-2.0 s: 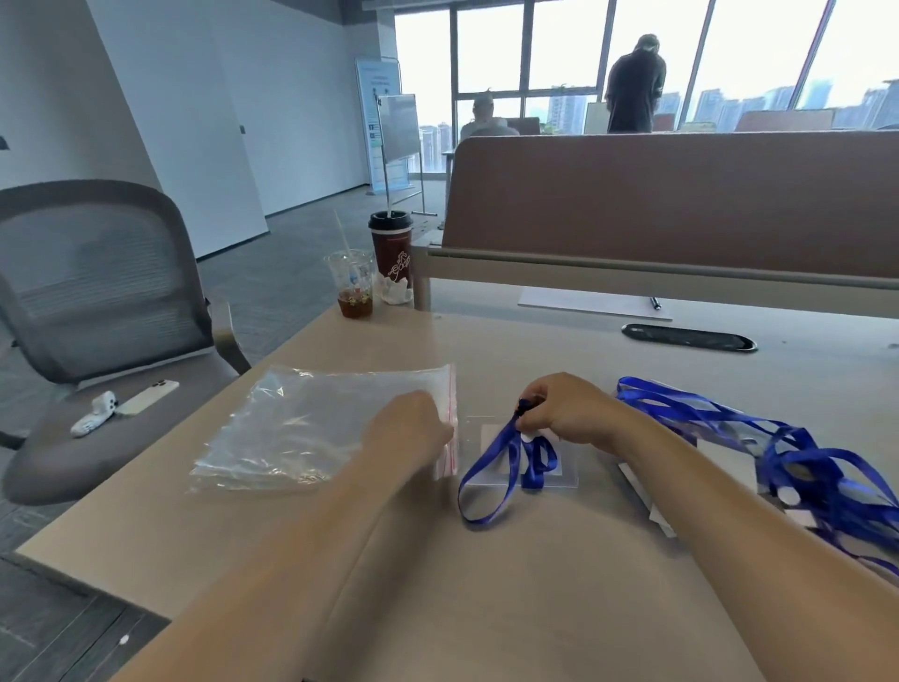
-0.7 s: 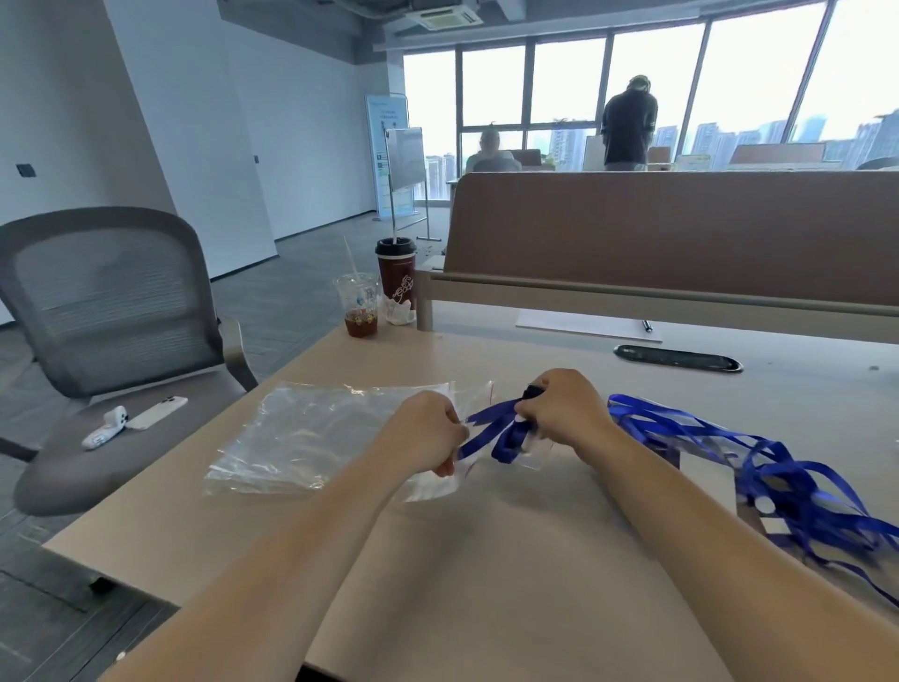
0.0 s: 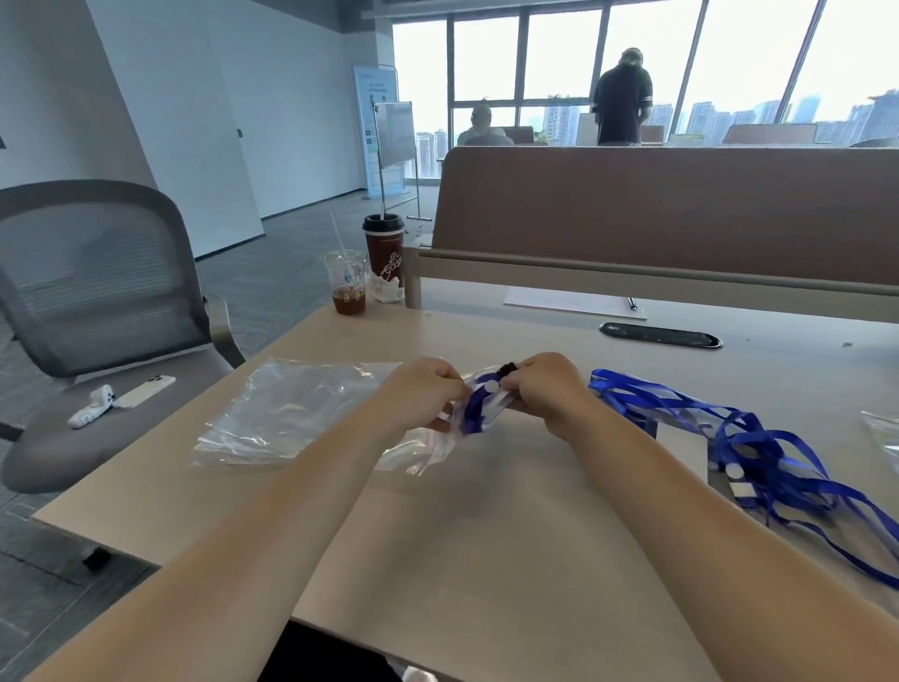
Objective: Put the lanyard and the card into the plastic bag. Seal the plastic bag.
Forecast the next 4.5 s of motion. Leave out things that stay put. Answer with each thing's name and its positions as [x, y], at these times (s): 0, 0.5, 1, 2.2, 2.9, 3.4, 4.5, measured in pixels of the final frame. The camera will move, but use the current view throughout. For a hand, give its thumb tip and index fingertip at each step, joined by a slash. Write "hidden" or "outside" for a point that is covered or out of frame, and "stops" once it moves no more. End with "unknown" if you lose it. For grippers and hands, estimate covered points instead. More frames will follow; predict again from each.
blue lanyard with clear card holder: [479, 406] [474, 407] [463, 415] [459, 441] [579, 484] [561, 445] [568, 483]
clear zip bag with red seal: [346, 411] [349, 412] [356, 412] [455, 400] [579, 393] [570, 361] [581, 396]
left hand: [463, 392]/[466, 399] [462, 384]/[461, 388] [452, 368]/[458, 373] [466, 332]/[455, 336] [520, 238]/[534, 247] [533, 226]/[537, 229] [588, 248]/[589, 256]
right hand: [502, 394]/[503, 396] [508, 373]/[503, 380] [491, 373]/[488, 377] [588, 293]/[588, 301] [704, 262]/[706, 270] [711, 257]/[714, 256] [621, 264]/[624, 263]

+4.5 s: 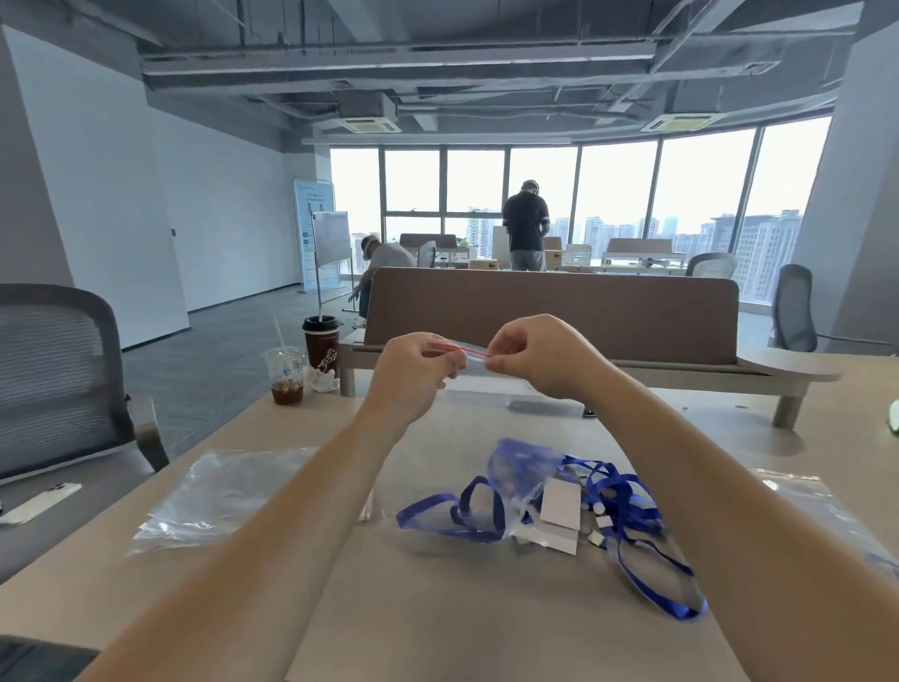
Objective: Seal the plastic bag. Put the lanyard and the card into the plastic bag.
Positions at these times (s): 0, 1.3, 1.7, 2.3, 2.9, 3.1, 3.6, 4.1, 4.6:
blue lanyard with clear card holder: [461, 515] [485, 510] [597, 523] outside [872, 580] [846, 581] [834, 582] [855, 567] [855, 567]
clear zip bag with red seal: [466, 450] [493, 439] [594, 430] [897, 511] [846, 512] [822, 529] [814, 554] [816, 538] [816, 538]
left hand: [462, 350]/[463, 356] [446, 331]/[458, 340] [524, 309]/[542, 326] [791, 357]/[807, 382] [762, 394]/[754, 387] [752, 420]/[738, 402] [761, 461]/[743, 437] [741, 455]/[736, 452] [571, 467]/[578, 476]
right hand: [484, 360]/[488, 359] [564, 348]/[563, 355] [678, 308]/[682, 325] outside outside [872, 441]/[880, 431] [815, 468]/[820, 458] [777, 446]/[771, 440] [628, 475]/[616, 478]

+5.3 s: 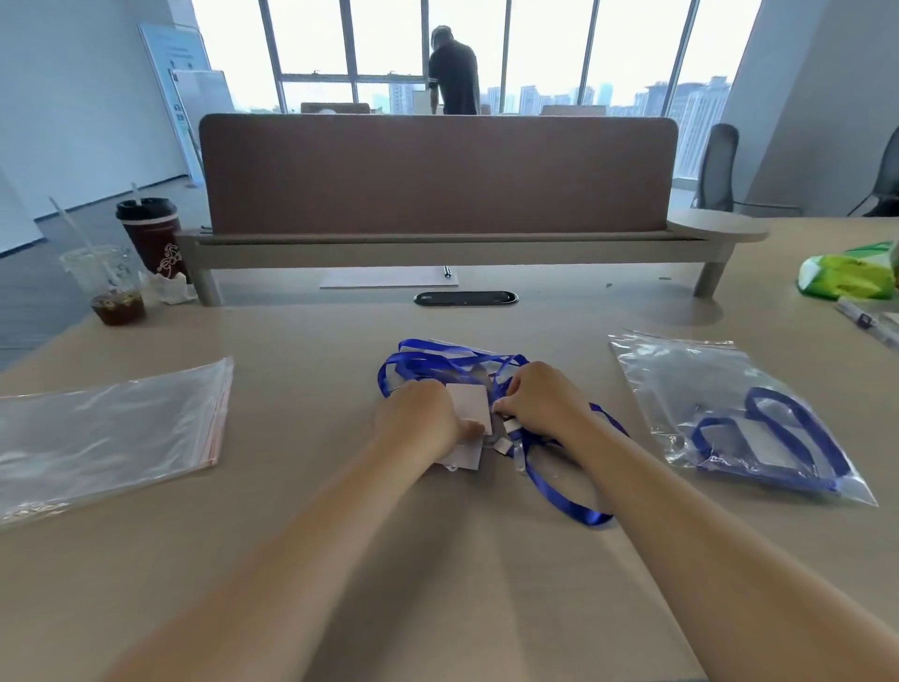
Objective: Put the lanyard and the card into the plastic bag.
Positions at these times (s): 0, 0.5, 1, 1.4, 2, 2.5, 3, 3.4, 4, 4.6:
blue lanyard with clear card holder: [468, 406] [458, 371] [459, 384] [464, 396] [463, 395] [457, 368] [421, 322] [398, 336] [450, 382] [411, 339]
tangle of blue lanyards: [478, 377] [478, 377] [478, 377] [478, 377] [478, 377] [510, 419] [471, 394] [469, 395] [464, 387] [464, 387]
left hand: [476, 420]/[441, 418] [436, 382]/[430, 389] [427, 366]/[444, 354] [445, 368]/[445, 363] [445, 372]/[446, 363] [434, 343]/[435, 333] [395, 300]/[391, 304] [367, 318]/[366, 322] [435, 354]/[435, 348] [385, 309]/[383, 312]
right hand: [494, 403]/[510, 409] [508, 366]/[514, 373] [478, 332]/[482, 335] [462, 338]/[470, 340] [501, 334]/[468, 322] [483, 339]/[455, 341] [465, 398]/[445, 394] [467, 388]/[455, 387] [469, 329]/[463, 332] [456, 388]/[445, 382]

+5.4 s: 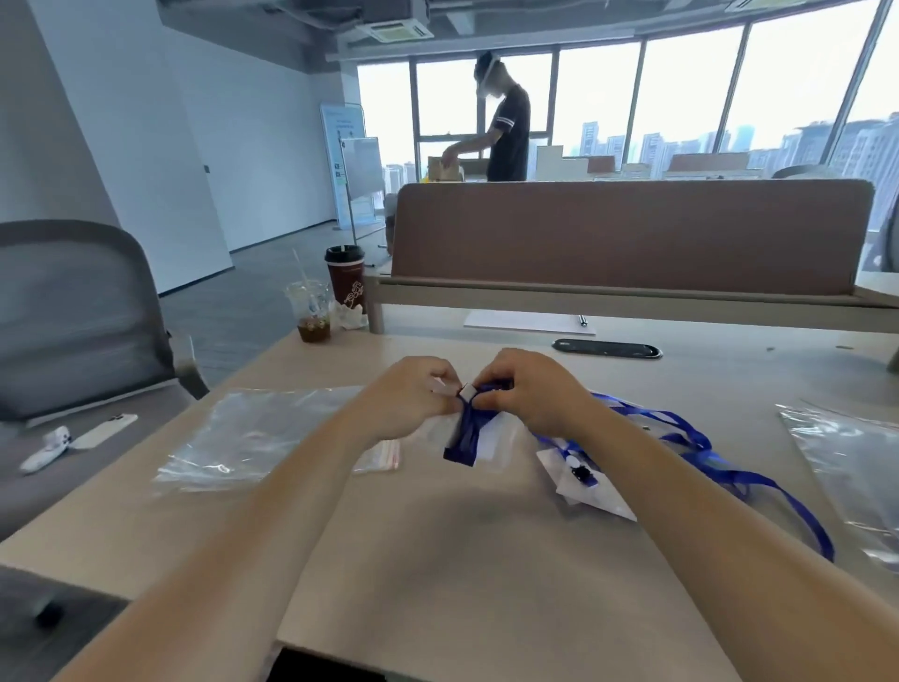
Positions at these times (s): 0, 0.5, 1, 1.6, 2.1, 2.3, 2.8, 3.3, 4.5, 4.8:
blue lanyard with clear card holder: [469, 429] [416, 432] [437, 423] [442, 408] [433, 428] [428, 428] [429, 416] [422, 424] [393, 423] [354, 450]
clear zip bag with red seal: [274, 436] [274, 436] [289, 442] [288, 438] [291, 437] [299, 440] [304, 439] [303, 439] [341, 445] [374, 421]
left hand: [466, 402]/[461, 396] [410, 396]/[388, 391] [395, 420]/[370, 408] [359, 415]/[367, 420] [379, 414]/[382, 422] [399, 420]/[397, 427] [414, 421]/[413, 428] [409, 412]/[415, 419] [379, 397]/[384, 407] [374, 355]/[386, 364]
right hand: [475, 394]/[472, 391] [418, 396]/[415, 397] [444, 395]/[448, 405] [450, 382]/[454, 393] [434, 399]/[441, 408] [431, 403]/[439, 412] [441, 398]/[447, 411] [435, 410]/[434, 415] [441, 388]/[436, 393] [456, 363]/[460, 316]

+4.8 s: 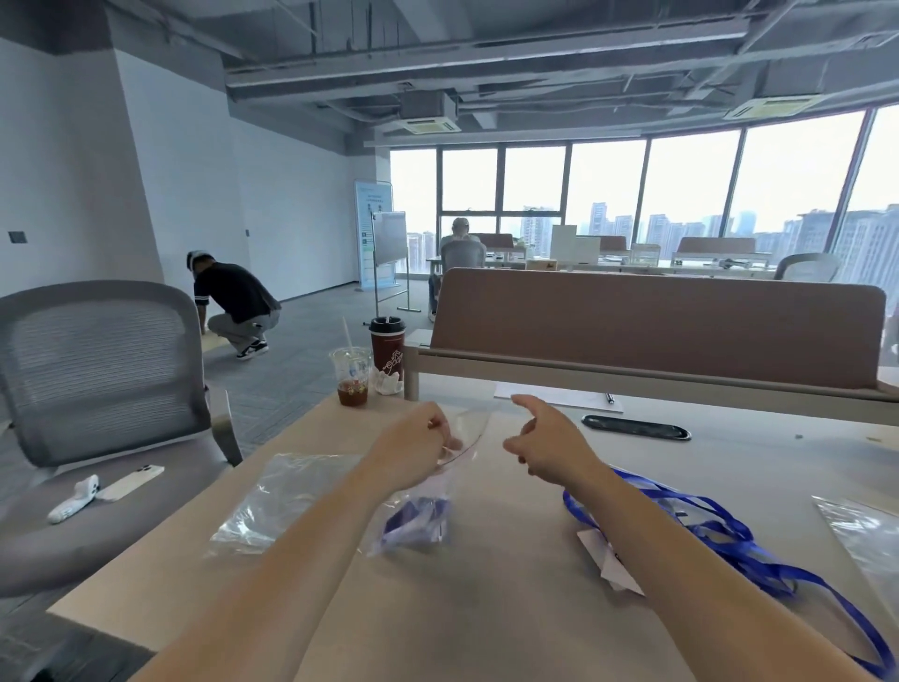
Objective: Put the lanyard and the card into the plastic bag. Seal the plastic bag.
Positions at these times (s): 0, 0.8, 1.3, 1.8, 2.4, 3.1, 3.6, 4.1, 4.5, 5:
blue lanyard with clear card holder: [417, 520] [514, 520] [562, 531] [529, 529] [549, 546] [519, 539] [521, 547] [518, 548] [526, 542] [564, 549]
clear zip bag with red seal: [419, 489] [524, 450] [561, 457] [554, 447] [570, 461] [556, 456] [556, 462] [550, 463] [552, 457] [587, 461]
left hand: [438, 429]/[449, 438] [494, 351]/[471, 375] [481, 366]/[481, 369] [474, 328]/[488, 334] [500, 352]/[502, 358] [512, 344]/[523, 352] [538, 353]/[537, 356] [523, 353]/[526, 363] [510, 335]/[514, 351] [513, 330]/[522, 346]
right hand: [509, 439]/[511, 395] [566, 349]/[568, 359] [614, 340]/[615, 350] [623, 348]/[623, 355] [618, 367]/[625, 368] [615, 368]/[620, 373] [549, 356]/[551, 358] [554, 364]/[557, 372] [610, 358]/[617, 369] [657, 342]/[661, 361]

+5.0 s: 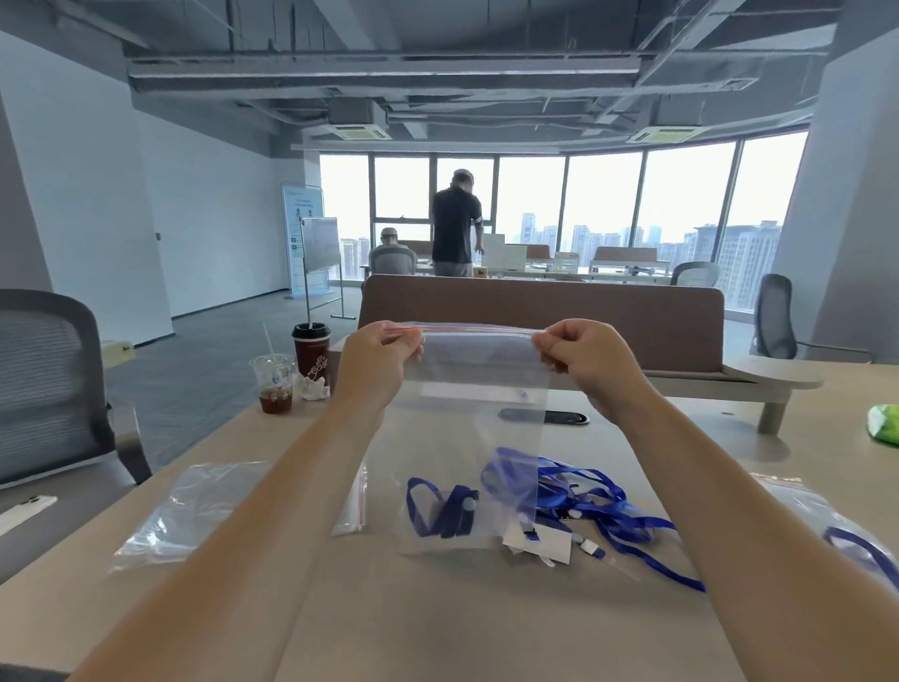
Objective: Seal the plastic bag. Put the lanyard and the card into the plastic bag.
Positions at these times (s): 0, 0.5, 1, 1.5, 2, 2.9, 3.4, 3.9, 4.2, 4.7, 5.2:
blue lanyard with clear card holder: [452, 512] [574, 523] [840, 593] [839, 583] [810, 584] [827, 564] stops
clear zip bag with red seal: [471, 436] [596, 429] [859, 488] [823, 507] [806, 558] [810, 546] stops
tangle of blue lanyards: [565, 492] [565, 492] [565, 492] [565, 492] [565, 492] [565, 492] [565, 492] [545, 481] stops
left hand: [413, 329]/[422, 343] [517, 315]/[536, 328] [744, 348]/[749, 385] [744, 411]/[725, 400] [745, 466]/[716, 440] [557, 467]/[559, 473] [509, 510]/[502, 520] [527, 538]/[505, 517] [531, 549]/[507, 509] [525, 545]/[512, 510] [512, 525]/[499, 492]
right hand: [533, 336]/[537, 352] [693, 300]/[693, 316] outside [874, 416]/[880, 420] [808, 465]/[826, 459] [599, 473]/[595, 480] [522, 502]/[534, 511] [539, 502]/[545, 511] [551, 502]/[551, 510] [558, 493]/[553, 501] [555, 480]/[553, 487]

